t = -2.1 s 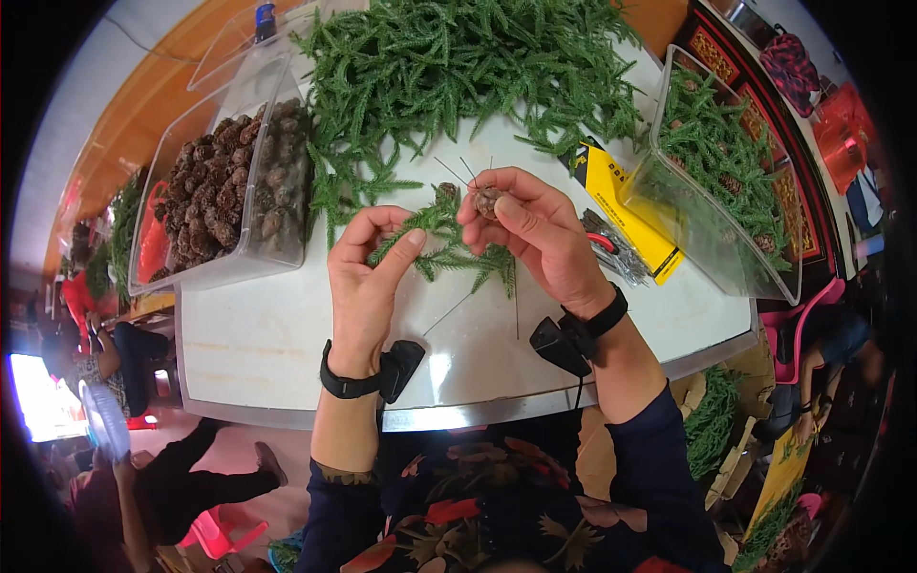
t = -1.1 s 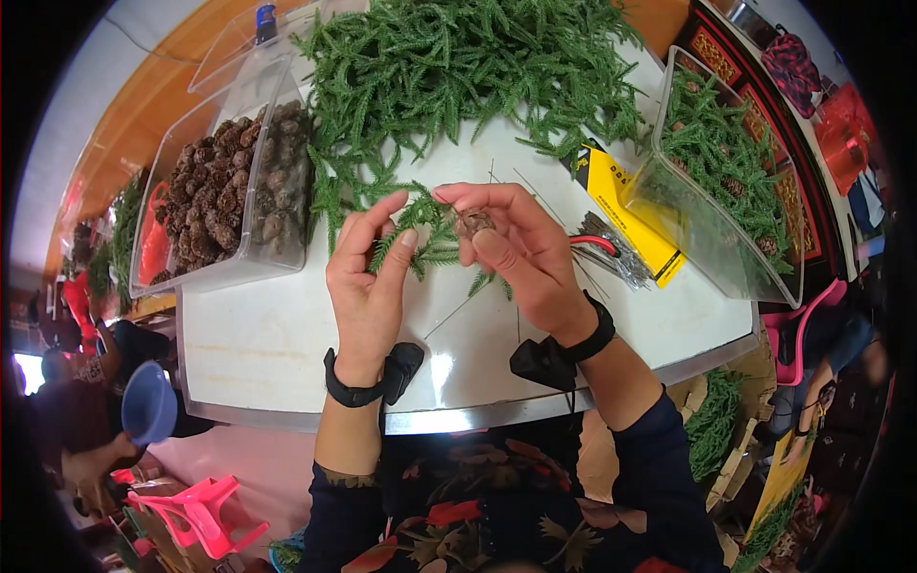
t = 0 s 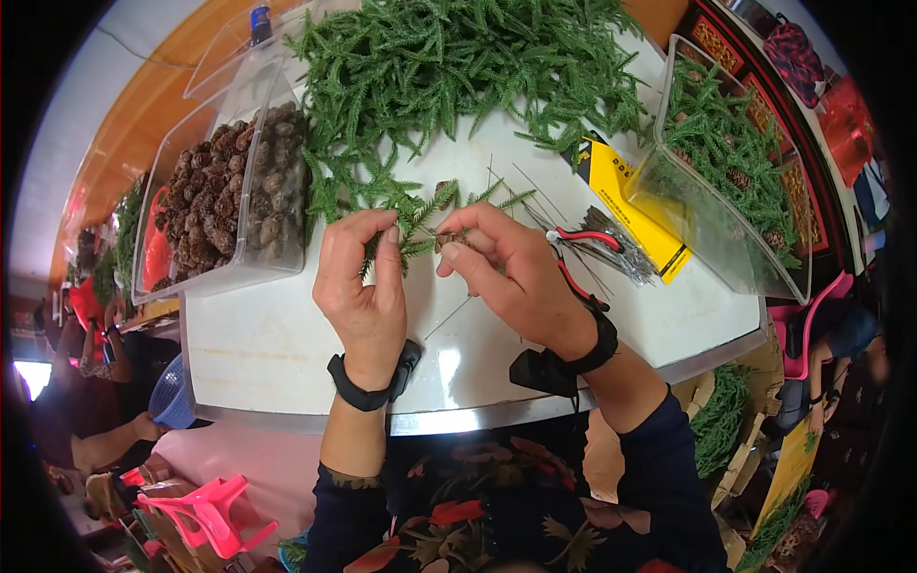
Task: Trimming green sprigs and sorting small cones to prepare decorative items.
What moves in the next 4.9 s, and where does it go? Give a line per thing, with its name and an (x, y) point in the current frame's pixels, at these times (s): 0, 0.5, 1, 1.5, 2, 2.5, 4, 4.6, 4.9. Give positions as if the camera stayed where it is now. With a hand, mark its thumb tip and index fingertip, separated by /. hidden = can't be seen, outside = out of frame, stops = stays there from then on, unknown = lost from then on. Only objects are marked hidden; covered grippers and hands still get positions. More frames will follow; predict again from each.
green pine sprig: (407, 229) (419, 234) (419, 235) (413, 251) (421, 251) (374, 320) (411, 374) (427, 402) (425, 393)
small pine cone with wire: (450, 241) (448, 234) (441, 242) (437, 259) (439, 269) (391, 335) (415, 372) (423, 395) (433, 384)
left hand: (391, 232)/(389, 221) (412, 237)/(405, 216) (420, 243)/(423, 214) (416, 250)/(417, 236) (423, 252)/(428, 233) (370, 317)/(376, 295) (401, 346)/(414, 335) (417, 361)/(434, 360) (425, 372)/(431, 363)
right hand: (456, 255)/(449, 237) (451, 246)/(454, 221) (448, 252)/(461, 236) (433, 277)/(459, 268) (434, 291)/(466, 273) (411, 353)/(427, 337) (420, 331)/(415, 327) (443, 348)/(428, 353) (432, 360)/(431, 348)

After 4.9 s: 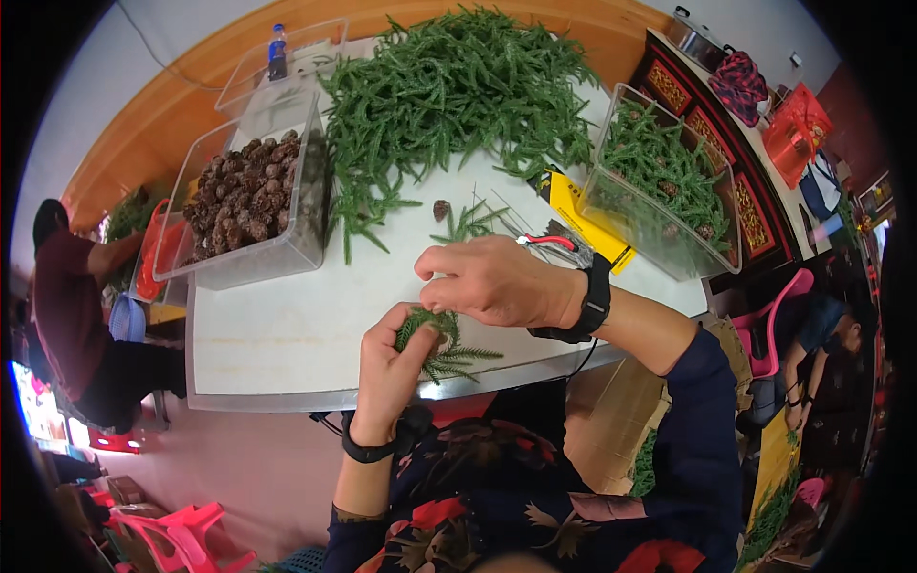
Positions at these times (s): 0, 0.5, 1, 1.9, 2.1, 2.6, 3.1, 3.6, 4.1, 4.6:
green pine sprig: (434, 341) (430, 324) (440, 347) (441, 357) (442, 360) (440, 359) (441, 353) (443, 365) (442, 362) (450, 362)
small pine cone with wire: (438, 340) (429, 328) (436, 351) (437, 359) (437, 360) (436, 363) stops
left hand: (432, 329)/(437, 322) (422, 313)/(422, 300) (432, 332)/(443, 325) (433, 336)/(439, 336) (444, 343)/(449, 339) (441, 334)/(446, 327) (440, 330)/(445, 326) (442, 339)/(450, 334) (447, 339)/(452, 339) (458, 348)/(465, 350)
right hand: (443, 307)/(443, 297) (469, 295)/(468, 279) (469, 310)/(448, 305) (463, 322)/(450, 313) (472, 324)/(456, 318) (464, 307)/(460, 293) (462, 312)/(464, 302) (470, 317)/(460, 316) (474, 311)/(467, 306) (473, 328)/(470, 331)

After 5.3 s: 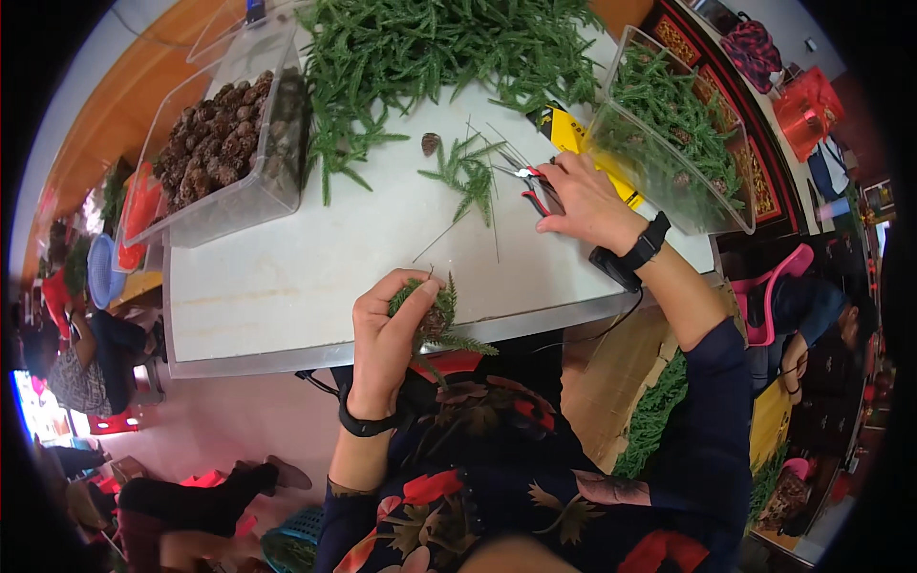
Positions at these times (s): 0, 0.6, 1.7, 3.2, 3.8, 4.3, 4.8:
green pine sprig: (430, 311) (417, 311) (411, 369) (409, 308) (426, 298) stops
small pine cone with wire: (431, 319) (417, 320) hidden (415, 312) (431, 306) (413, 299) (417, 300)
red and black needle-nose pliers: (536, 183) (534, 178) (459, 281) (465, 274) (461, 248) (467, 260) (478, 277)
left hand: (430, 287)/(438, 286) (414, 280)/(424, 281) (399, 315)/(422, 328) (401, 278)/(405, 272) (427, 281)/(429, 262) (408, 278)/(409, 257) (408, 283)/(416, 264)
right hand: (552, 220)/(550, 169) (547, 207)/(542, 172) (482, 276)/(454, 264) (491, 297)/(484, 276) (509, 228)/(504, 215) (514, 285)/(498, 254) (493, 308)/(481, 290)

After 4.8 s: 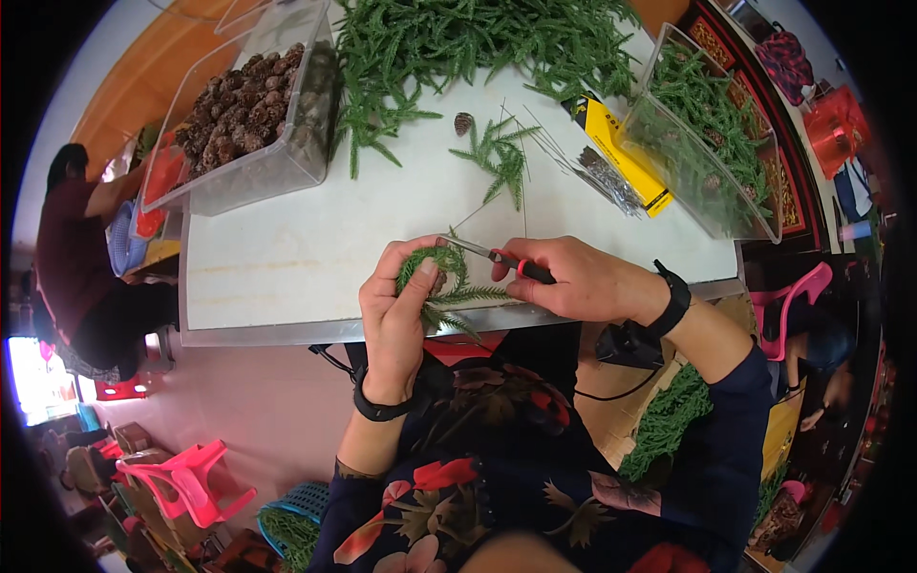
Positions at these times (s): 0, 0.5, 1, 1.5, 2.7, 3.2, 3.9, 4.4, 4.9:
green pine sprig: (441, 282) (447, 288) (442, 288) (444, 289) (453, 317) (447, 280) (445, 293) (438, 311) (449, 288)
small pine cone with wire: (438, 281) (444, 287) (441, 288) (441, 291) (445, 317) (441, 285) (434, 290) (438, 292) (441, 293)
red and black needle-nose pliers: (504, 261) (505, 270) (500, 272) (501, 277) (500, 284) (518, 258) (498, 260) (494, 268) (506, 259)
left hand: (431, 263)/(440, 245) (439, 267)/(449, 250) (431, 271)/(441, 255) (435, 273)/(445, 257) (442, 298)/(453, 282) (438, 272)/(447, 254) (425, 268)/(439, 247) (416, 276)/(428, 278) (435, 267)/(442, 254)
right hand: (515, 294)/(504, 276) (515, 305)/(500, 289) (508, 310)/(498, 291) (516, 312)/(507, 293) (520, 312)/(522, 288) (522, 289)/(529, 266) (510, 286)/(513, 259) (501, 297)/(503, 266) (514, 292)/(516, 264)

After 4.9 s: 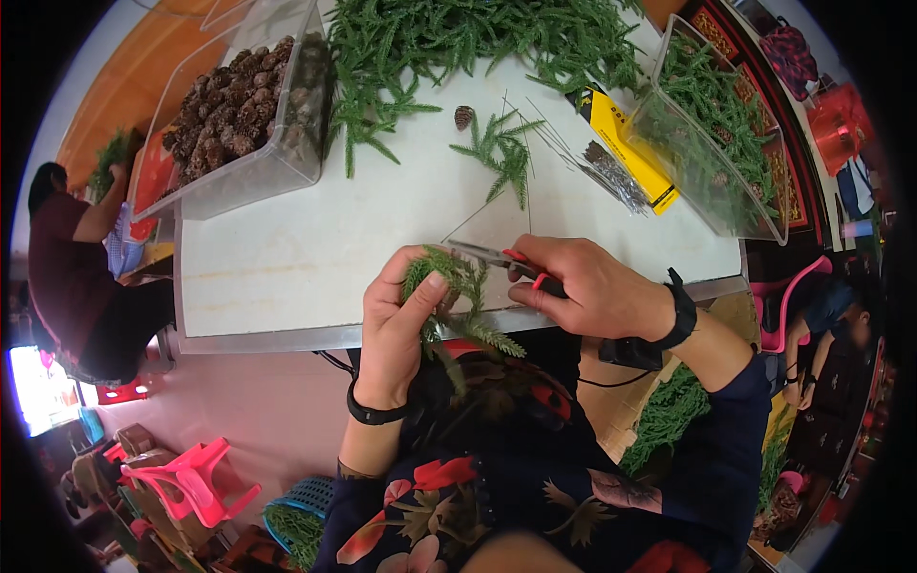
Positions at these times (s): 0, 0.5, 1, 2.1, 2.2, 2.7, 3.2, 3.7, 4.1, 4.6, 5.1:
green pine sprig: (453, 294) (454, 293) (438, 275) (430, 270) (430, 270) (435, 289) (421, 264) hidden hidden hidden hidden
small pine cone with wire: (446, 299) (449, 295) hidden hidden hidden (438, 289) (427, 261) hidden hidden hidden hidden
red and black needle-nose pliers: (512, 262) (512, 268) (517, 263) (493, 271) (494, 263) (494, 259) (487, 261) (737, 213) (656, 242) (656, 250) (648, 257)
left hand: (438, 273)/(445, 258) (447, 273)/(449, 262) (442, 270)/(431, 254) (423, 274)/(415, 253) (433, 266)/(420, 239) (430, 285)/(434, 267) (395, 323)/(385, 296) (401, 293)/(395, 286) (389, 281)/(384, 278) (397, 296)/(388, 286) (373, 130)/(365, 111)
right hand: (520, 296)/(522, 267) (526, 291)/(527, 258) (524, 298)/(523, 276) (495, 300)/(506, 287) (500, 295)/(509, 284) (502, 292)/(498, 256) (493, 289)/(492, 267) (719, 206)/(716, 215) (633, 256)/(630, 249) (633, 257)/(629, 250) (624, 268)/(626, 258)

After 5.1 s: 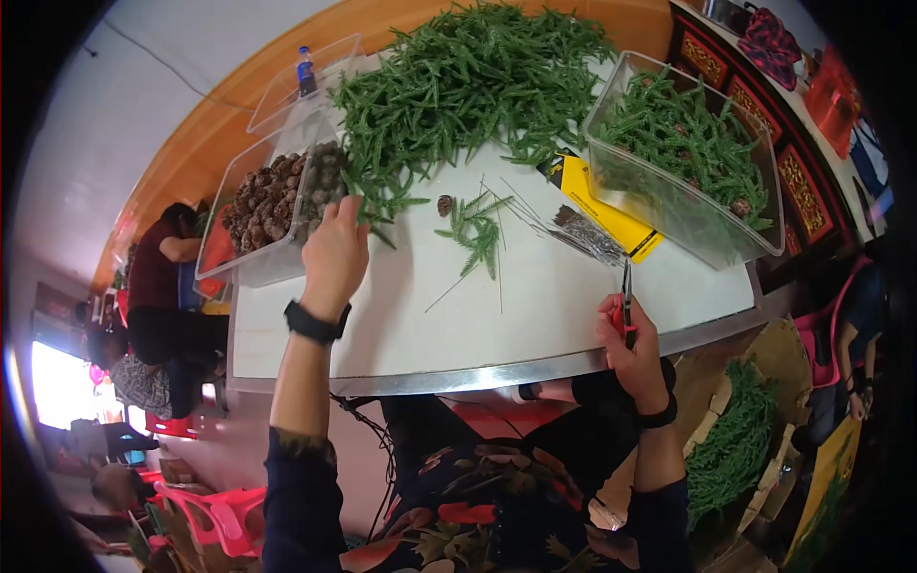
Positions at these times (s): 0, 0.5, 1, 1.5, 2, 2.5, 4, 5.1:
red and black needle-nose pliers: (626, 308) (625, 305) (634, 311) (641, 313) (642, 324) (640, 318) (643, 317) (643, 308)
clear plastic bin of pine cones: (275, 205) (275, 205) (259, 209) (283, 225) stops
left hand: (370, 223)/(363, 209) (372, 288)/(371, 267) (291, 267)/(274, 256) (251, 175)/(238, 173) (280, 185)/(279, 178) (253, 154)/(255, 161) (313, 144)/(318, 144) (254, 200)/(256, 195)
right hand: (601, 322)/(603, 312) (597, 321)/(599, 309) (610, 322)/(612, 311) (616, 320)/(622, 311) (619, 324)/(626, 315) (613, 323)/(620, 314) stops

